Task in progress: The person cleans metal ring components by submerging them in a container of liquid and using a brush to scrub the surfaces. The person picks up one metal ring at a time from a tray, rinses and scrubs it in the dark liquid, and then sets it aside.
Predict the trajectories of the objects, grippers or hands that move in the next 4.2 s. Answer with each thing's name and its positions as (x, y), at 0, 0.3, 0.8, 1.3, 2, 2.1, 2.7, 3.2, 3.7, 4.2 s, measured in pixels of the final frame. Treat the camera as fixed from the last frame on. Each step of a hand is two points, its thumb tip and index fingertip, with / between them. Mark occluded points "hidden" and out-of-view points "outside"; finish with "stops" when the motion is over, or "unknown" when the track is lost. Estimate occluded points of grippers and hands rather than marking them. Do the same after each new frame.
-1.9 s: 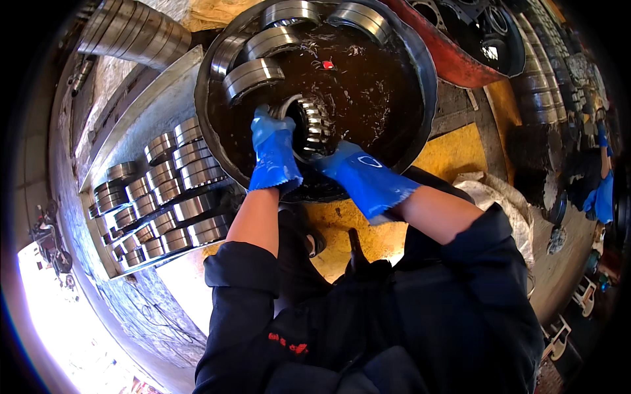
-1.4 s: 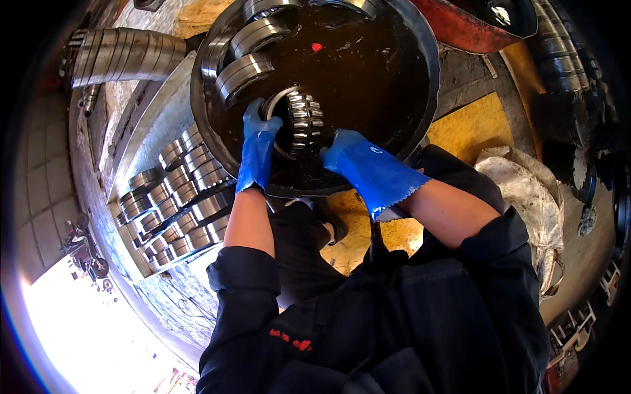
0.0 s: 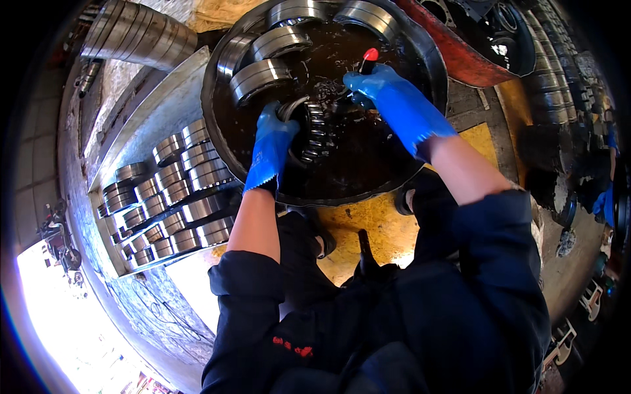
steel roller bearing: (305, 129) (306, 127) (300, 128) (303, 132) (306, 130) (301, 130) (302, 128) (300, 121) (316, 120) (311, 142)
brush with red-tipped black handle: (363, 72) (351, 132) (341, 107) (372, 93) (358, 88) (343, 97) (342, 95) (344, 117) (389, 86) (381, 87)
left hand: (294, 124)/(276, 106) (297, 117)/(280, 105) (288, 123)/(276, 107) (289, 132)/(277, 102) (295, 122)/(278, 103) (294, 120)/(276, 103) (293, 112)/(277, 111) (288, 111)/(273, 113) (314, 122)/(300, 92) (298, 141)/(298, 110)
right hand: (342, 86)/(350, 86) (335, 141)/(331, 140) (339, 108)/(334, 102) (360, 85)/(362, 88) (344, 88)/(348, 97) (333, 97)/(338, 106) (338, 97)/(338, 103) (336, 126)/(332, 120) (368, 87)/(374, 96) (367, 88)/(374, 92)

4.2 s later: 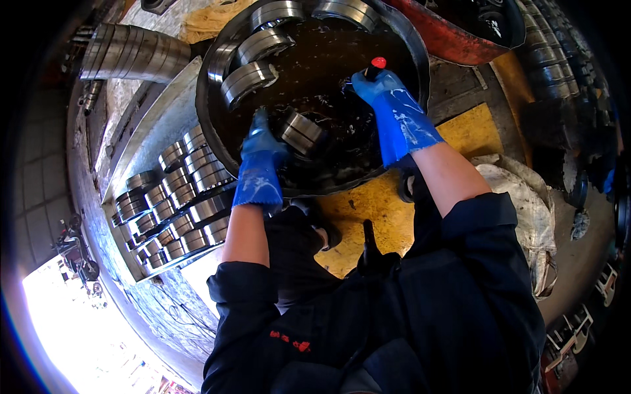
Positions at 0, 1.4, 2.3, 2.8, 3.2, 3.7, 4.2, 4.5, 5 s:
steel roller bearing: (304, 135) (280, 134) (284, 131) (287, 120) (291, 116) (296, 111) (300, 107) (289, 111) (290, 104)
brush with red-tipped black handle: (368, 74) (356, 79) (319, 91) (333, 119) (312, 102) (286, 82) stops
left hand: (291, 135)/(288, 105) (268, 133)/(251, 119) (274, 126)/(255, 117) (272, 121)/(268, 119) (282, 135)/(267, 124) (295, 115)/(276, 106) (284, 113)/(275, 115) (285, 112)/(265, 112) (283, 113)/(264, 110)
right hand: (353, 77)/(362, 80) (340, 82)/(340, 89) (308, 101)/(314, 109) (328, 123)/(330, 131) (328, 86)/(332, 76) (303, 96)/(301, 102) (309, 114)/(313, 108) (289, 107)/(291, 106) (282, 101)/(285, 106)

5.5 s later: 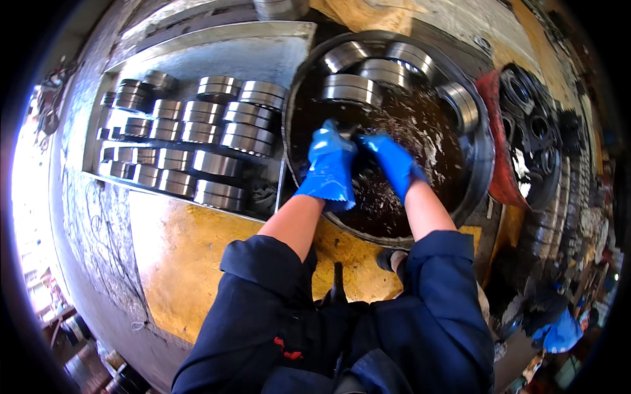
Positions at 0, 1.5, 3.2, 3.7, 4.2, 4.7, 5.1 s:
steel roller bearing: (354, 141) (363, 151) (356, 148) (363, 146) (358, 147) (359, 146) (361, 142)
right hand: (362, 138)/(355, 141) (355, 160)/(366, 153) (350, 161)/(367, 151) (359, 155)/(366, 145) (354, 160)/(377, 151) (351, 155)/(374, 148) (349, 147)/(362, 140)

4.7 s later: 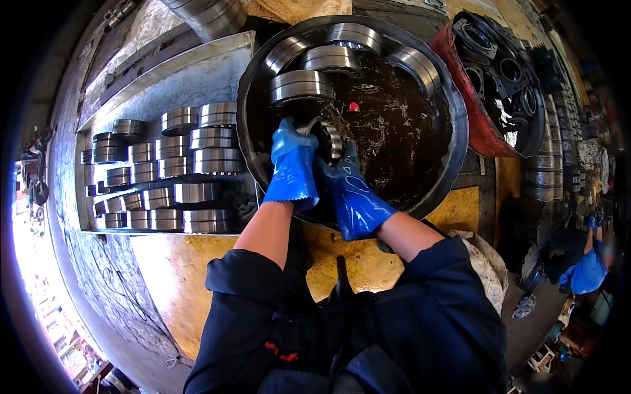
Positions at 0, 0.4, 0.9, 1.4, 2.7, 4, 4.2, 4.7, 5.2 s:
steel roller bearing: (322, 138) (326, 133) (314, 146) (311, 157) (334, 176) (343, 178) (345, 163) (348, 146) (343, 179)
left hand: (307, 136)/(292, 121) (310, 139)/(292, 123) (308, 136)/(295, 113) (313, 140)/(301, 131) (320, 152)/(309, 138) (330, 159)/(346, 143) (341, 153)/(345, 143) (320, 168)/(335, 151) (342, 160)/(352, 145)
right hand: (316, 149)/(341, 135) (315, 142)/(328, 130) (339, 187)/(347, 180) (328, 176)/(333, 168) (331, 173)/(327, 169) (339, 167)/(343, 157) (342, 161)/(345, 153) (345, 168)/(349, 158) (345, 169)/(347, 163)

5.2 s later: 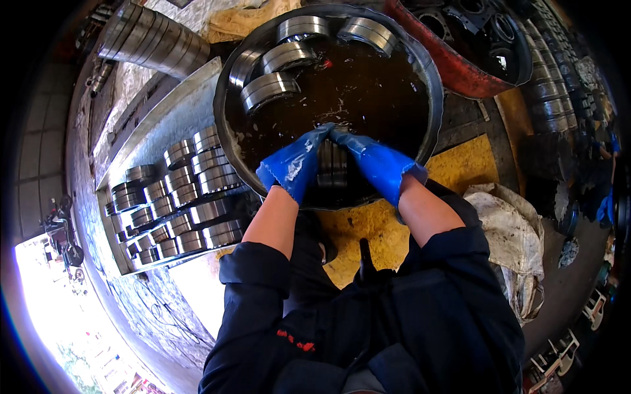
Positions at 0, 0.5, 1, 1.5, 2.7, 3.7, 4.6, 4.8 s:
steel roller bearing: (332, 161) (335, 124) (331, 163) (332, 119) (331, 160) (332, 136) (319, 138) (321, 128)
left hand: (324, 143)/(330, 126) (336, 138)/(337, 135) (314, 145)/(330, 128) (323, 142)/(321, 136) (330, 145)/(315, 134) (324, 141)/(316, 135) (307, 119)/(308, 119) (296, 117)/(308, 112)
right hand: (329, 150)/(334, 145) (336, 157)/(344, 146) (325, 153)/(331, 142) (333, 153)/(339, 141) (323, 149)/(331, 137) (335, 173)/(338, 157) (307, 141)/(312, 149) (308, 150)/(315, 143)

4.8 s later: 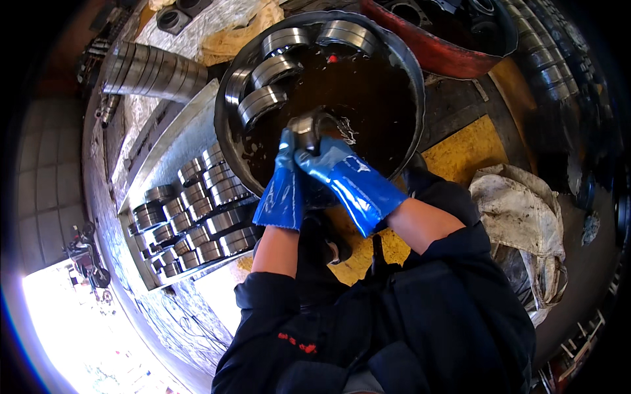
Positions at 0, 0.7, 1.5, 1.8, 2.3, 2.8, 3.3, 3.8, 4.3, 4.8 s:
steel roller bearing: (310, 133) (308, 131) (320, 143) (317, 141) (331, 124) (334, 122) (324, 138) (322, 140) (327, 136) (329, 138)
left hand: (284, 126)/(297, 120) (265, 134)/(285, 131) (299, 140)/(325, 135) (292, 140)/(314, 139) (302, 127)/(331, 124) (320, 117)/(344, 114) (316, 121)/(342, 116) (315, 125)/(336, 123) (314, 123)/(341, 117) (321, 121)/(345, 118)
right hand: (298, 155)/(306, 148) (296, 163)/(310, 146) (331, 153)/(346, 139) (320, 152)/(333, 139) (340, 140)/(349, 126) (332, 144)/(343, 130) (310, 175)/(324, 154) (310, 175)/(325, 149) (319, 164)/(333, 145) (311, 173)/(328, 152)

